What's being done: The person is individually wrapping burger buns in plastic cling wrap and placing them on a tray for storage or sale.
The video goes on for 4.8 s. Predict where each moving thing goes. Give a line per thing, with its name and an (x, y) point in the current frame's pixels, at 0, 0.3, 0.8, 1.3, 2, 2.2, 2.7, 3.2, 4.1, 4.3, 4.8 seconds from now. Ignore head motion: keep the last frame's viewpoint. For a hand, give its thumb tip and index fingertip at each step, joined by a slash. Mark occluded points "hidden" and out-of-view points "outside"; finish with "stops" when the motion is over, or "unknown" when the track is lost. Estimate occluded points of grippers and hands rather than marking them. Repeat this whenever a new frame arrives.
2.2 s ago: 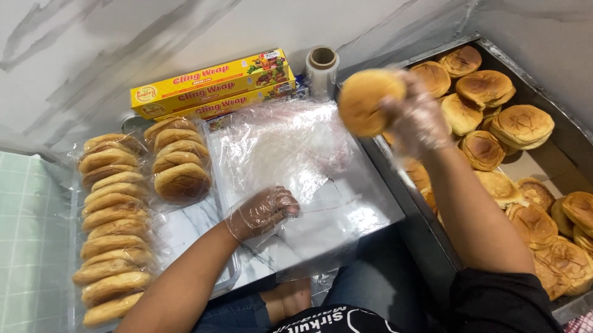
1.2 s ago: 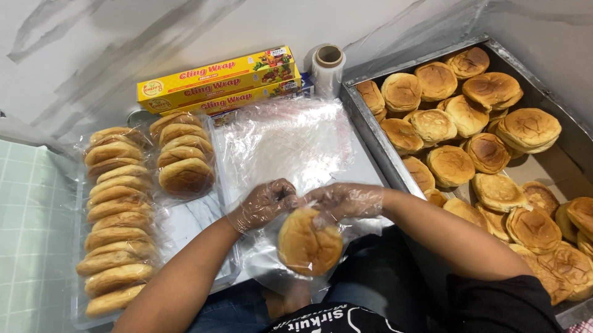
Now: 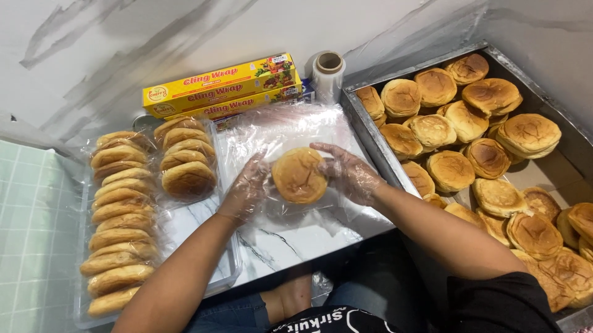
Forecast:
round golden burger bun: (299, 175) (291, 183) (275, 169) (276, 168) (302, 183) (299, 182) (301, 174) (301, 180) (303, 188) (292, 190) (294, 192)
clear plastic wrap sheet: (298, 187) (293, 190) (278, 178) (279, 175) (300, 183) (297, 182) (299, 174) (299, 177) (299, 183) (290, 186) (293, 190)
left hand: (254, 177)/(262, 153) (285, 175)/(281, 151) (268, 164)/(271, 156) (268, 167)/(273, 150) (277, 172)/(275, 156) (269, 160)/(274, 163) (268, 161)/(268, 161) (277, 171)/(269, 179) (279, 182)/(270, 187) (279, 184)/(272, 189) (271, 176)/(274, 183)
right hand: (318, 165)/(311, 145) (311, 181)/(304, 149) (336, 150)/(341, 126) (298, 181)/(298, 161) (315, 153)/(307, 151) (311, 156)/(306, 155) (325, 144)/(325, 144) (324, 153)/(328, 158) (334, 159)/(326, 146) (309, 184)/(302, 168) (308, 198)/(297, 180)

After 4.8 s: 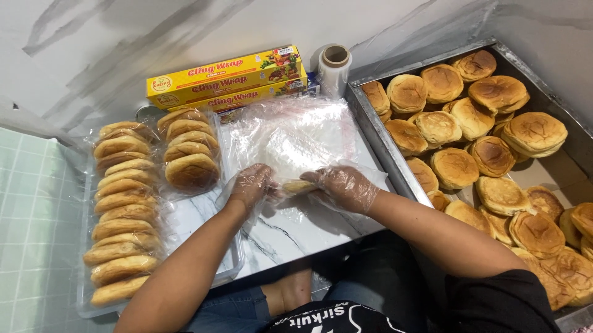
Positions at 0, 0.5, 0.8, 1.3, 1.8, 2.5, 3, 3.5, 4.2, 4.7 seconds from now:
round golden burger bun: (299, 187) (307, 194) (309, 191) (312, 156) (291, 176) (196, 184) (207, 195) (206, 185) (202, 184) (193, 188)
clear plastic wrap sheet: (297, 185) (305, 195) (305, 191) (310, 162) (291, 177) (198, 185) (208, 196) (208, 186) (203, 185) (194, 189)
left hand: (276, 171)/(278, 178) (293, 176)/(283, 153) (279, 160)/(274, 163) (294, 188)/(283, 151) (300, 178)/(298, 171) (194, 200)/(185, 192) (200, 212)/(195, 200) (191, 191)/(188, 182) (207, 203)/(194, 204) (288, 201)/(286, 187)
right hand: (313, 193)/(303, 175) (313, 198)/(305, 176) (315, 190)/(308, 170) (322, 155)/(319, 145) (315, 180)/(314, 130) (324, 167)/(317, 139) (322, 169)/(314, 144) (322, 170)/(314, 147) (322, 171)/(314, 149) (322, 173)/(312, 157)

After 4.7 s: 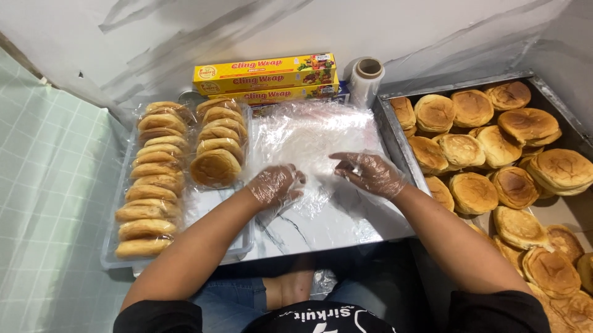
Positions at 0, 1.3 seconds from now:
left hand: (300, 194)/(300, 182) (297, 220)/(311, 181)
right hand: (336, 171)/(330, 156) (324, 212)/(307, 185)

